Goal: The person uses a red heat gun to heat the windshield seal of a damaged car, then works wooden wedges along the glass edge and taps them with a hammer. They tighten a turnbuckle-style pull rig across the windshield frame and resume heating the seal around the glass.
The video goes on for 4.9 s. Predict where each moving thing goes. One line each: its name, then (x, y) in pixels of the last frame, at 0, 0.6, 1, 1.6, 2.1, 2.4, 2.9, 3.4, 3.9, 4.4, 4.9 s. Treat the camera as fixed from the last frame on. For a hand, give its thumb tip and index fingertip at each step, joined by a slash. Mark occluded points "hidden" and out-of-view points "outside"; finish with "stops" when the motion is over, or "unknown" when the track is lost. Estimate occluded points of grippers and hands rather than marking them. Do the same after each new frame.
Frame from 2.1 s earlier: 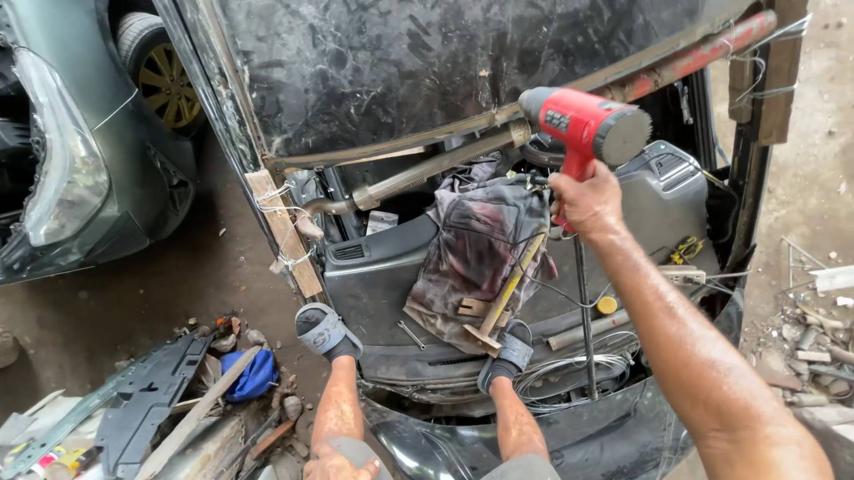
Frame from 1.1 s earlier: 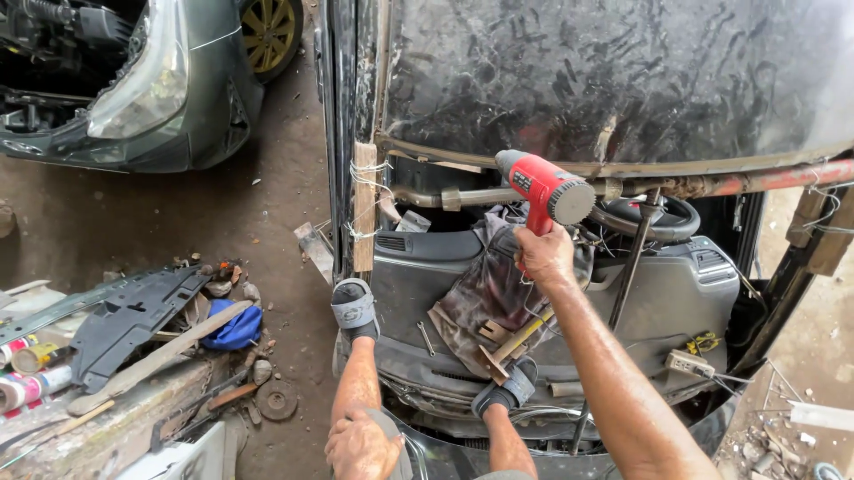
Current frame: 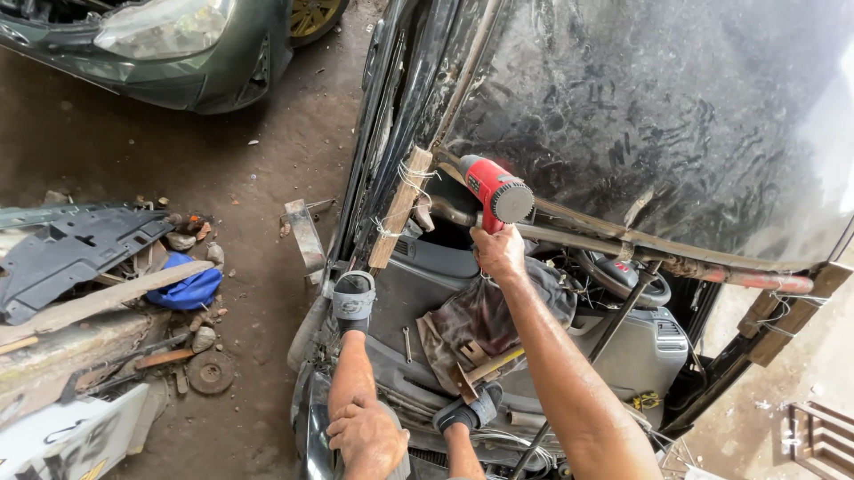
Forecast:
red heat gun: (494, 188) (484, 182) (484, 170) (491, 148) (508, 127) (502, 139) (473, 170) (489, 157) (482, 173) stops
right hand: (473, 227)/(483, 227) (467, 226)/(478, 223) (464, 212)/(472, 217) (471, 192)/(484, 189) (487, 172)/(495, 172) (480, 185)/(490, 189) (463, 214)/(474, 203) (471, 201)/(486, 189) (469, 215)/(484, 216) stops

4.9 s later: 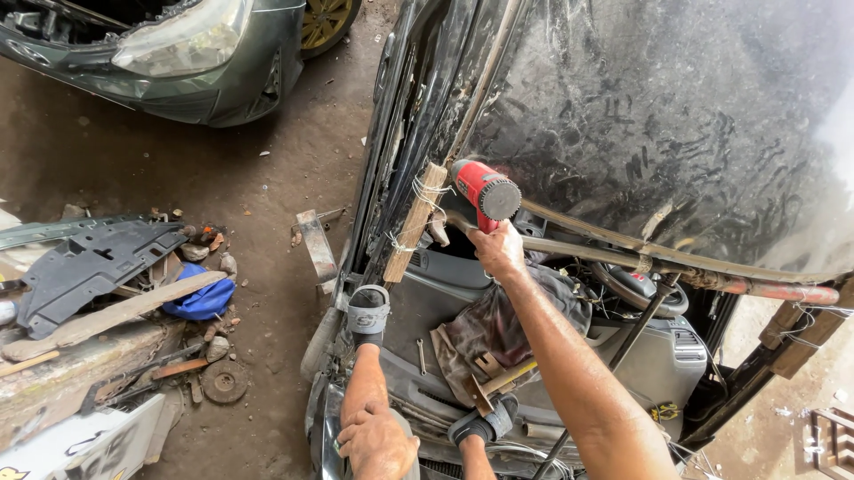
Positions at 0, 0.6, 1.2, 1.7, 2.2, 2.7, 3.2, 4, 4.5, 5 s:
red heat gun: (484, 188) (494, 180) (494, 181) (488, 192) (496, 180) (496, 195) (477, 202) (507, 188) (491, 201) (499, 203)
right hand: (470, 230)/(484, 231) (473, 223)/(487, 224) (475, 223)/(490, 225) (471, 234)/(482, 234) (474, 222)/(477, 222) (483, 236)/(494, 217) (467, 244)/(478, 229) (488, 228)/(500, 217) (477, 242)/(488, 227) (481, 243)/(494, 229)

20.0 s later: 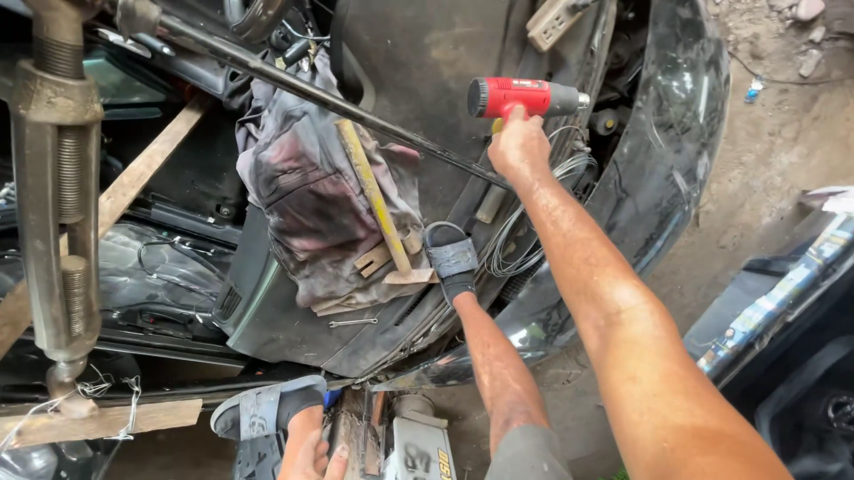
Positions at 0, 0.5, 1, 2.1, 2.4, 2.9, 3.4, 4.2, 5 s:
red heat gun: (520, 100) (505, 111) (530, 129) stops
hammer with yellow wooden handle: (376, 203) (376, 203) (376, 203) (301, 293) (259, 269) (260, 222) (286, 150) (274, 167) (228, 156)
left hand: (341, 449)/(311, 433) (345, 446)/(317, 433) (329, 451)/(297, 433) (357, 329)/(373, 321) (311, 304)/(327, 296) (277, 359)/(284, 354) (193, 409)/(190, 420) (203, 389)/(198, 398) (196, 397)/(194, 408)
right hand: (501, 135)/(515, 114) (485, 159)/(518, 120) (464, 181)/(485, 169) (344, 377)/(362, 349) (304, 361)/(326, 320) (315, 303)/(326, 273) (332, 236)/(341, 211) (305, 243)/(315, 225) (275, 230)/(292, 212)

